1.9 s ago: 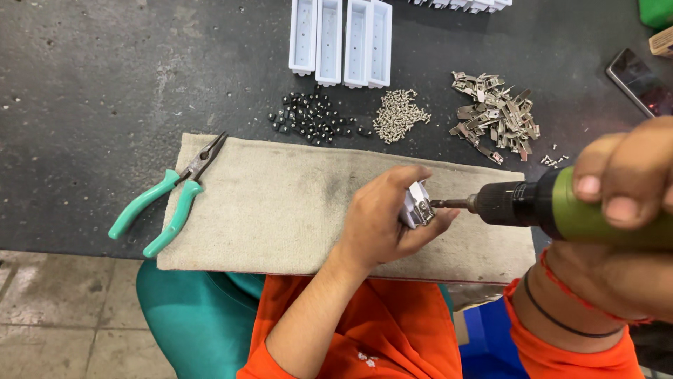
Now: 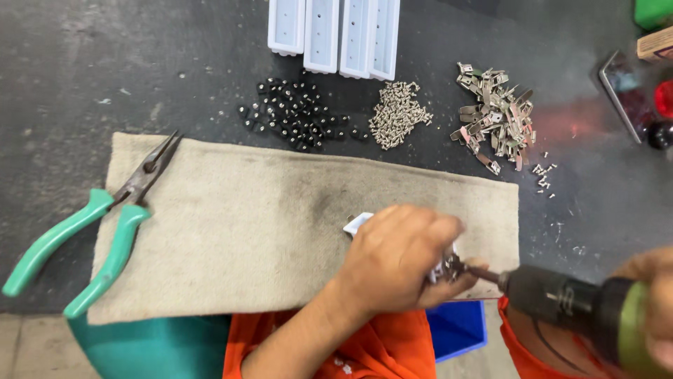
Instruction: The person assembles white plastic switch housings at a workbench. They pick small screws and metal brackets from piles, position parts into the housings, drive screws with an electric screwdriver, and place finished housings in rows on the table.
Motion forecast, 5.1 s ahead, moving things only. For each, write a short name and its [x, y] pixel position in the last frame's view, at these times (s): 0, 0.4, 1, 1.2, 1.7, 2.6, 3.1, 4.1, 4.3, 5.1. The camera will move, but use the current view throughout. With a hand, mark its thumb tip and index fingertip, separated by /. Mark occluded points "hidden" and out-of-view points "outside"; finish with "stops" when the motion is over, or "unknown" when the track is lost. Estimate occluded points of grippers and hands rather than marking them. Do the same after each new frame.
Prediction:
green electric screwdriver: hidden hidden outside outside outside outside outside outside outside [625, 182]
white housing with metal bracket: [405, 244] [405, 254] [417, 226] [409, 227] [518, 312] [656, 226] hidden hidden hidden hidden
white plastic housing: [286, 23] [286, 23] [286, 23] [286, 23] [286, 23] [286, 23] [286, 23] [317, 150] [349, 199] [377, 221]
left hand: [477, 271]/[452, 225] [481, 279]/[455, 242] [449, 228]/[425, 190] [429, 228]/[411, 193] [329, 234]/[306, 180] [369, 232]/[366, 209] [362, 200]/[358, 190] [272, 51]/[291, 62] [346, 118]/[346, 131] [319, 112]/[311, 100]

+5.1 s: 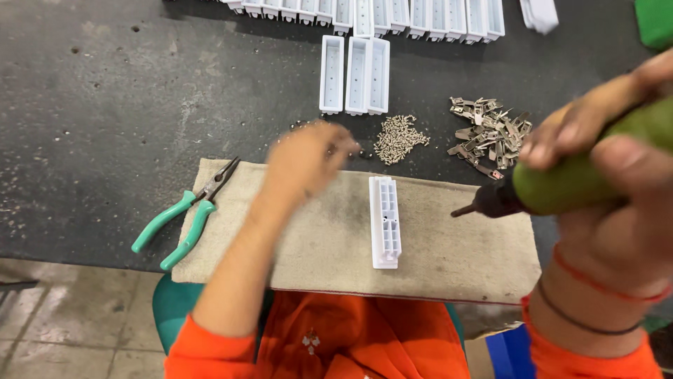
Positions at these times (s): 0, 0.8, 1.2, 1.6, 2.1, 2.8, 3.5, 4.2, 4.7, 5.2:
green electric screwdriver: [594, 168] [543, 182] [608, 155] [602, 155] [541, 156] [616, 94] [431, 72] stops
white plastic housing with dark specks: [539, 14] [539, 14] [539, 14] [539, 14] [539, 14] [539, 14] [554, 121] [556, 117] [522, 137] [528, 139]
left hand: [346, 153]/[342, 145] [318, 166]/[321, 152] [314, 164]/[316, 152] [311, 138]/[307, 134] [314, 141]/[315, 129] [303, 140]/[303, 129] [288, 149]/[280, 139] [269, 142]/[261, 141] [460, 141]/[446, 92] [465, 139]/[471, 90]
right hand: [611, 152]/[624, 110] [484, 194]/[499, 172] [443, 196]/[470, 171] [473, 184]/[495, 162] [448, 189]/[470, 169] [444, 198]/[441, 161] [547, 146]/[563, 142] [565, 135]/[577, 137] [526, 156]/[545, 155] [516, 163]/[539, 161]

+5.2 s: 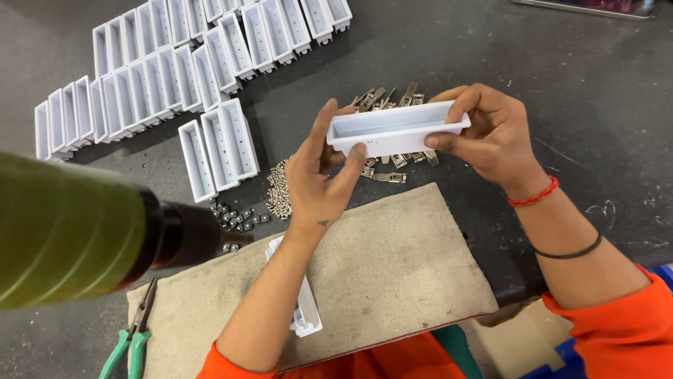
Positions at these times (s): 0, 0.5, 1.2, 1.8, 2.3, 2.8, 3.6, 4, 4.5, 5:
white plastic housing with dark specks: [397, 130] [413, 134] [405, 126] [403, 127] [385, 136] [423, 112] [626, 54] [626, 44] [648, 40] [608, 48]
left hand: [359, 146]/[333, 99] [369, 164]/[325, 118] [354, 157]/[317, 112] [349, 166]/[320, 114] [364, 150]/[314, 114] [355, 156]/[332, 118] [345, 158]/[333, 132] [347, 155]/[336, 130] [354, 155]/[342, 129] [371, 164]/[370, 141]
right hand: [432, 138]/[450, 126] [445, 126]/[451, 91] [444, 116]/[438, 95] [449, 102]/[436, 94] [421, 131]/[424, 112] [468, 83]/[459, 80] outside outside outside [669, 57]/outside

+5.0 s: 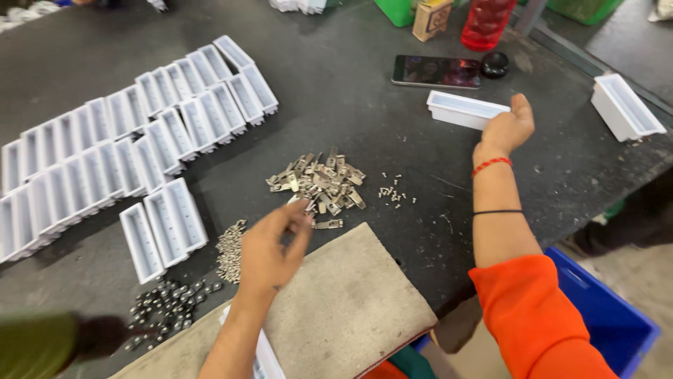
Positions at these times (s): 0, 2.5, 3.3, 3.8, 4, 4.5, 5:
green electric screwdriver: [53, 342] [283, 183] [191, 179] [283, 158] [341, 126] [395, 127] [395, 127]
bunch of three white housings: [163, 230] [163, 230] [163, 230] [163, 230] [163, 230] [173, 217] [172, 229]
left hand: [309, 220]/[305, 201] [160, 313]/[154, 304] [158, 327]/[158, 321] [158, 325]/[150, 322] [161, 319]/[153, 312] [167, 315]/[158, 312] [166, 314]/[155, 317]
right hand: [509, 113]/[521, 90] [175, 230]/[167, 201] [177, 332]/[188, 261] [213, 301]/[218, 272] [240, 291]/[222, 243] [186, 229]/[194, 209] [176, 241]/[184, 218]

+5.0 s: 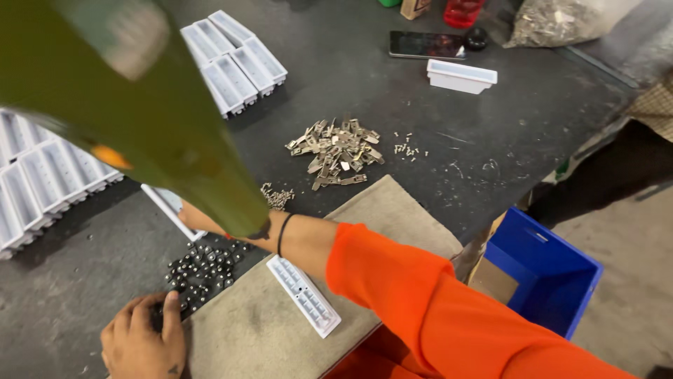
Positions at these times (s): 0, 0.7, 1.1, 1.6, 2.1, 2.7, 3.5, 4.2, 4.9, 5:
white plastic housing with dark specks: [462, 77] [462, 77] [462, 77] [462, 77] [462, 77] [462, 77] [462, 77] [462, 77] [446, 77] [420, 74]
bunch of three white housings: [179, 208] [526, 88] [554, 71] stops
bunch of five white housings: [242, 76] [242, 76] [242, 76] [242, 76] [208, 83] [219, 90] [380, 103] [503, 112] [508, 99] [508, 99]
left hand: [175, 298]/[161, 304] [185, 295]/[163, 295] [190, 283]/[168, 283] [198, 280]/[165, 275] [216, 269]/[182, 265] [220, 268]/[188, 266] [208, 284]/[175, 279] [179, 288]/[152, 290] [177, 299]/[155, 299] [176, 299]/[156, 299]
right hand: [180, 223]/[185, 201] [518, 101]/[534, 95] [472, 75]/[484, 74] [357, 44]/[362, 39] [234, 95]/[245, 67] [250, 100]/[268, 83] [403, 106]/[410, 84] [496, 137]/[517, 123] [431, 86]/[423, 80] [405, 81]/[398, 76]

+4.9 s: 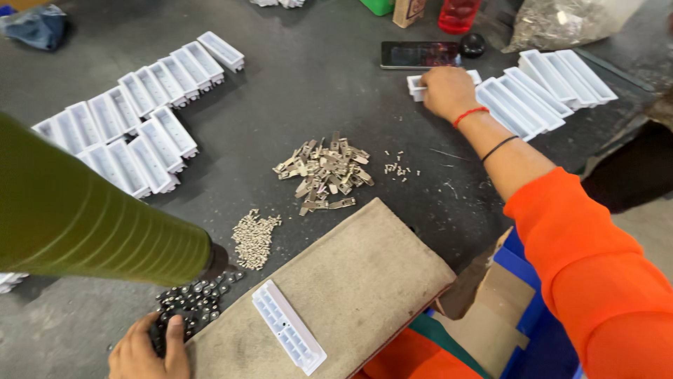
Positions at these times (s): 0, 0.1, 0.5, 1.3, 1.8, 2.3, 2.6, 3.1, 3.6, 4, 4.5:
white plastic housing with dark specks: [444, 85] [415, 84] [386, 87] stops
bunch of five white housings: [520, 105] [520, 105] [520, 105] [520, 105] [520, 105] [520, 105] [520, 105] [523, 103] [527, 98] [578, 78] [572, 83]
bunch of three white housings: [161, 147] [161, 147] [161, 147] [161, 147] [178, 139] [294, 179] [443, 133] [467, 136] [472, 129] [516, 96] [515, 99]
left hand: [177, 320]/[155, 320] [176, 320]/[156, 321] [174, 331]/[151, 315] [198, 300]/[175, 299] [201, 297]/[178, 297] [198, 311]/[174, 310] [192, 315]/[172, 315] [176, 322]/[161, 325] [177, 328]/[161, 329] [182, 325]/[165, 327] [176, 322]/[160, 324]
right hand: [430, 93]/[422, 87] [402, 89]/[396, 85] [365, 110]/[364, 92] [257, 148]/[256, 144] [182, 153]/[192, 137] [285, 157]/[289, 147] [446, 145]/[457, 138] [466, 155]/[482, 107] [474, 147]/[487, 103] [512, 112]/[535, 73] [440, 163]/[445, 153]

